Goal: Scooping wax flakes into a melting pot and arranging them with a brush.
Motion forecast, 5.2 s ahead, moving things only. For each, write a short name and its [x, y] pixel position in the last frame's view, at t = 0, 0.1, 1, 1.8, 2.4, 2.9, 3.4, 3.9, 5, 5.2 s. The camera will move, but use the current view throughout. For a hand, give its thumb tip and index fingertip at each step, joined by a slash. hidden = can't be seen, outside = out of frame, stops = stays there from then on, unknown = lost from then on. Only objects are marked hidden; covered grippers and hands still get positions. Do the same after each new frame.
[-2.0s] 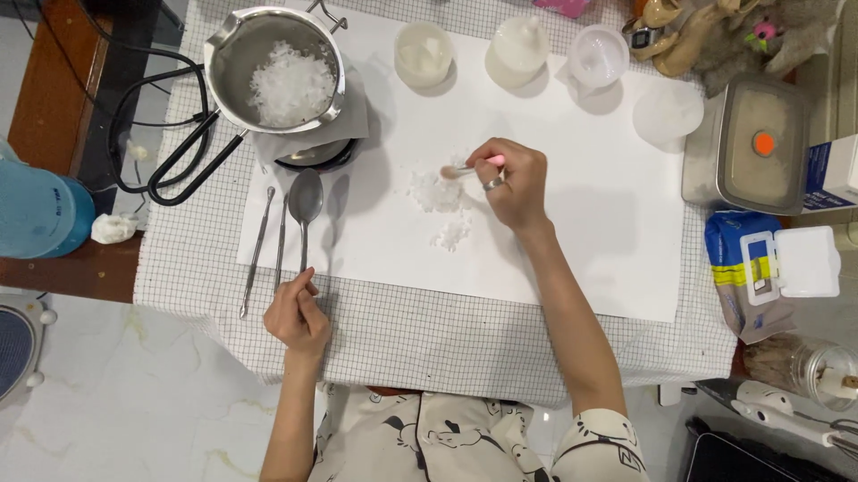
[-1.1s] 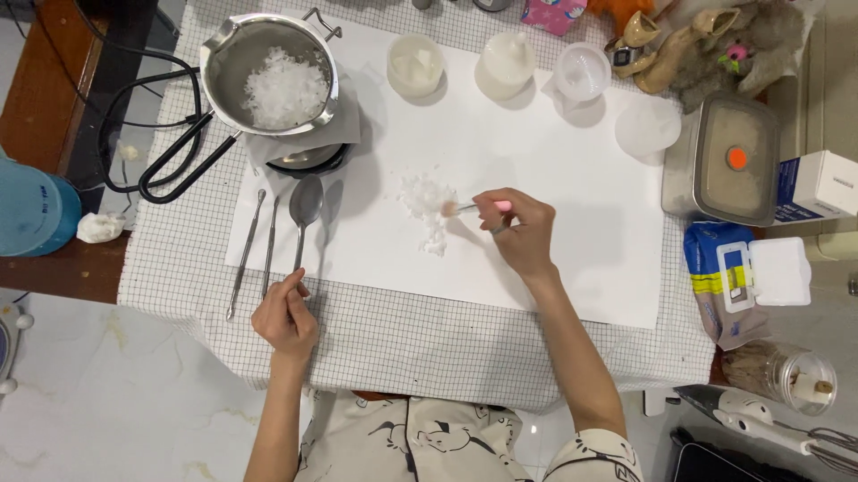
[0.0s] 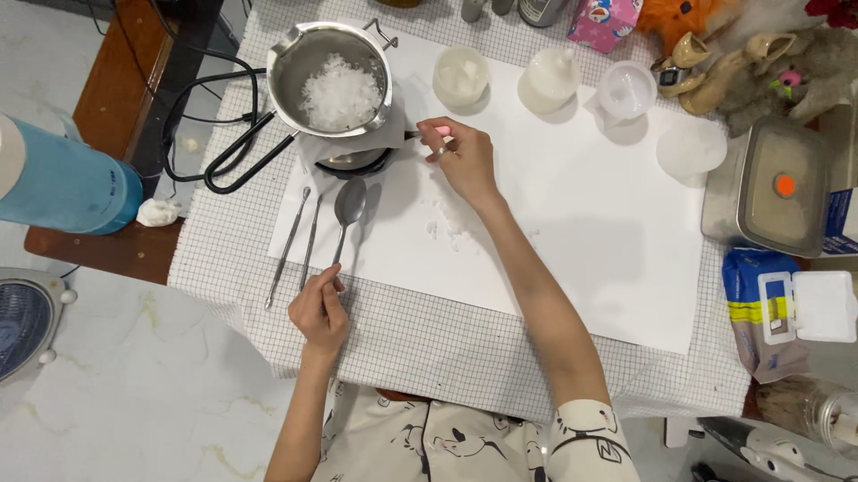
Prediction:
pink-handled brush: [428, 133] [434, 147] [441, 175] [446, 235] [498, 219] [548, 226] [556, 222] [537, 256] [530, 258] [512, 247]
right hand: [423, 128]/[417, 131] [436, 130]/[440, 148] [438, 156]/[444, 177] [446, 231]/[444, 231] [507, 211]/[502, 224] [550, 211]/[550, 224] [554, 205]/[558, 225] [535, 235]/[540, 253] [528, 240]/[531, 253] [509, 236]/[508, 239]

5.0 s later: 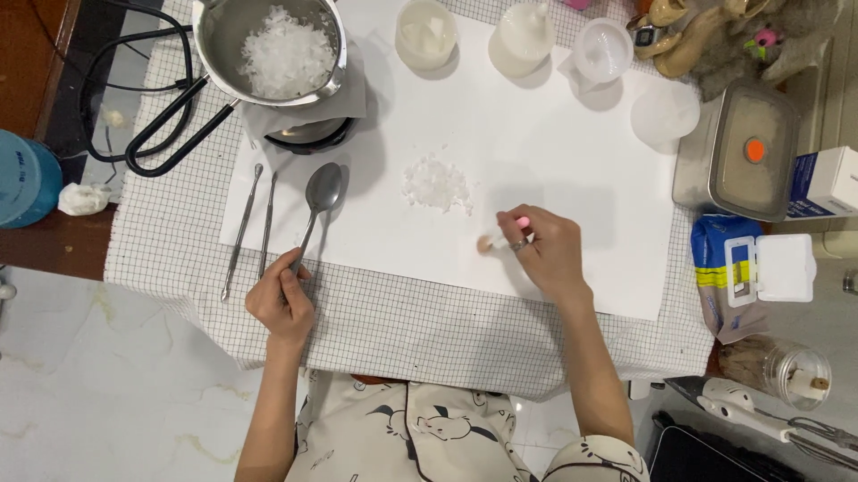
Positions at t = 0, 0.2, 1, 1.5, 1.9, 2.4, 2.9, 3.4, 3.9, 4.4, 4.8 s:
metal spoon: [312, 220] [311, 220] [311, 222] [311, 222] [311, 221] [311, 222] [313, 223] [313, 224] [323, 226] [352, 234] [348, 233]
pink-handled brush: [504, 234] [485, 223] [486, 232] [506, 203] [495, 194] [528, 187] [484, 192] [489, 191] [506, 162] [464, 126] [474, 155]
left hand: [282, 269]/[297, 252] [281, 270]/[296, 253] [281, 271]/[295, 254] [280, 270]/[295, 253] [279, 270]/[295, 253] [280, 271]/[296, 252] [281, 270]/[295, 252] [281, 271]/[296, 252] [284, 268]/[302, 251] [315, 264]/[334, 251] [315, 257]/[326, 242]
right hand: [501, 215]/[505, 228] [481, 211]/[480, 214] [475, 235]/[499, 242] [487, 197]/[492, 205] [477, 190]/[476, 194] [519, 164]/[511, 174] [468, 174]/[478, 198] [476, 170]/[487, 196] [510, 134]/[505, 159] [464, 112]/[461, 121] [473, 132]/[473, 154]

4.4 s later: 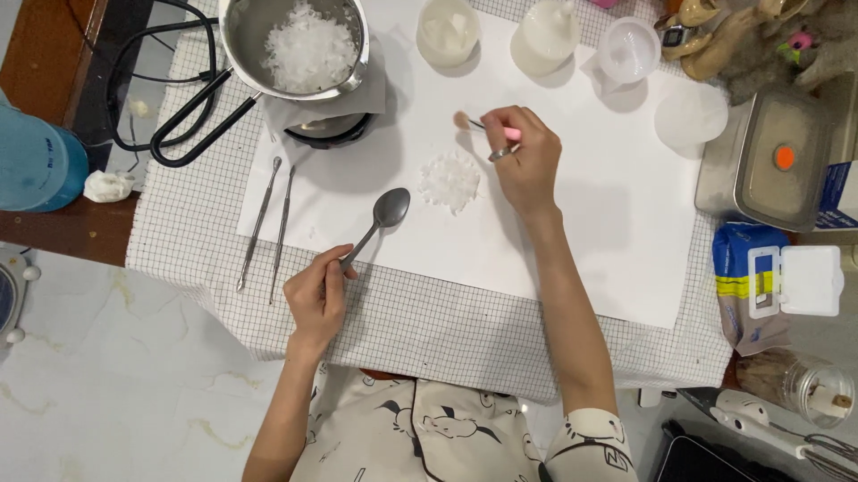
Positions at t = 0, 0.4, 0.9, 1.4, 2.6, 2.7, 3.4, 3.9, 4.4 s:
metal spoon: [370, 232] [367, 231] [387, 216] [398, 213] [411, 204] [408, 204] [277, 115] [238, 79] [240, 82]
pink-handled brush: [488, 127] [496, 157] [495, 183] [491, 173] [486, 195] [485, 191] [375, 56] [315, 27] [306, 54]
small pile of white wax flakes: [449, 181] [449, 181] [454, 187] [443, 190] [448, 190] [445, 188] [318, 69] [274, 66] [274, 66]
left hand: [333, 260]/[352, 248] [334, 254]/[345, 239] [351, 224]/[374, 229] [367, 217]/[388, 224] [365, 216]/[391, 223] [358, 214]/[386, 221] [201, 146]/[250, 150] [233, 122]/[252, 115] [242, 127]/[262, 115]
right hand: [488, 113]/[485, 122] [497, 134]/[495, 156] [485, 166]/[493, 184] [491, 149]/[494, 177] [481, 183]/[482, 201] [481, 175]/[484, 197] [353, 23]/[379, 66] [305, 14]/[314, 31] [291, 47]/[301, 54]

